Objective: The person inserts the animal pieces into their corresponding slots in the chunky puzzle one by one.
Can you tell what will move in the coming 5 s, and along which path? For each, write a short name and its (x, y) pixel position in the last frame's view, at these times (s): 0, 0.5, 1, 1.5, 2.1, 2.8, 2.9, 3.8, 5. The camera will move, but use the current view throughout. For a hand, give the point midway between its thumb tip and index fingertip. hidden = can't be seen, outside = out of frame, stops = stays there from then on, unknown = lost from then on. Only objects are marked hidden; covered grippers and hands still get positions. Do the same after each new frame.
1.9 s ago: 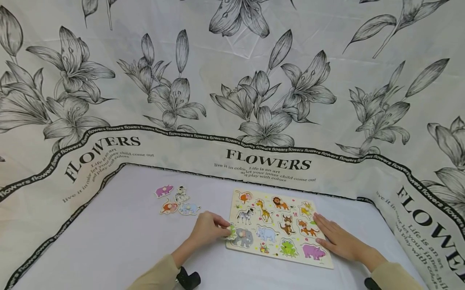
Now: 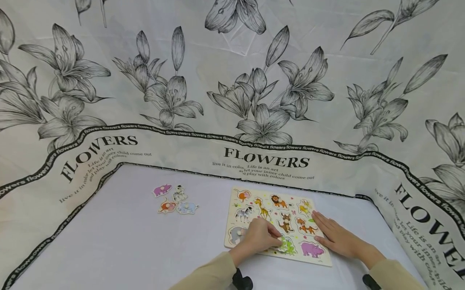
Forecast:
green frog puzzle piece: (280, 243) (286, 245) stops
left hand: (289, 239) (294, 243) (297, 243) (296, 244) (294, 244) (291, 242) (288, 240) (253, 220) (212, 206)

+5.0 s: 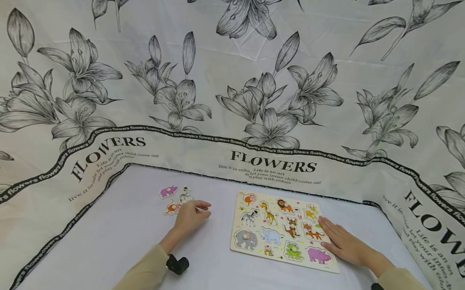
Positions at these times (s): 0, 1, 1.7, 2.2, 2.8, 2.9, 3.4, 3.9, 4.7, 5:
light blue animal puzzle piece: hidden (192, 209) (194, 209) (195, 209) (200, 210) (201, 210) (214, 212) (228, 216) (250, 221) (256, 226)
left hand: (218, 209) (202, 208) (201, 208) (202, 208) (206, 207) (208, 207) (220, 209) (235, 213) (256, 220) (262, 224)

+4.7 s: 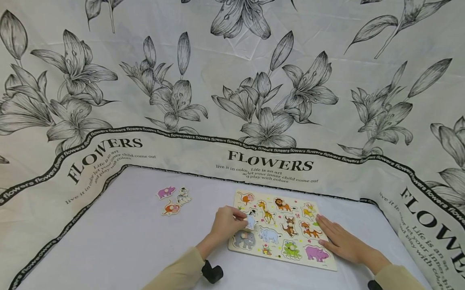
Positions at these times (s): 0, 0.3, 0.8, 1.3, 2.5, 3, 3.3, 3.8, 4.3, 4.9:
light blue animal puzzle piece: (248, 221) (254, 225) (262, 231) (269, 233) stops
left hand: (254, 219) (260, 223) (268, 227) (274, 229) (277, 233) (277, 234) (276, 234) (273, 229) (263, 224) (242, 218)

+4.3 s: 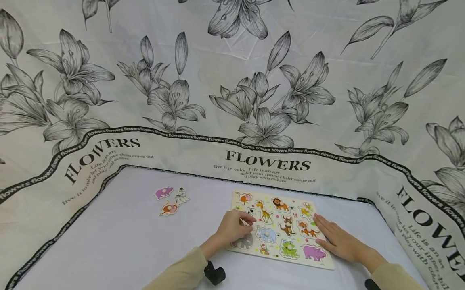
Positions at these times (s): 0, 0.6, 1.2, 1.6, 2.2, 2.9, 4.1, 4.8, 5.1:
left hand: (261, 223) (240, 218) (219, 216) (206, 214) (189, 209) (179, 205) stops

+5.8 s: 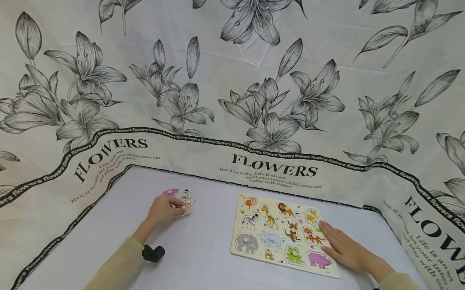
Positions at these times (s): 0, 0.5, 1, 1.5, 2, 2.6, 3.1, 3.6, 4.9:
orange monkey puzzle piece: (184, 208) (201, 208) (212, 209) (220, 209) (228, 206) (239, 201) (246, 201) stops
left hand: (194, 207) (210, 207) (221, 208) (229, 208) (237, 205) (247, 201) (254, 198) (257, 200) (260, 201)

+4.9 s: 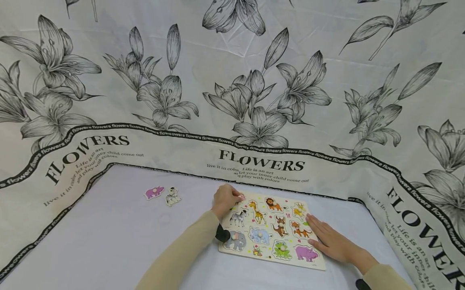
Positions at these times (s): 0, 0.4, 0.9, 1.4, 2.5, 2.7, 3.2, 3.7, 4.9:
left hand: (249, 197) (247, 197) (247, 200) (235, 194) (179, 184) (170, 185) (162, 187) (164, 189) (165, 190)

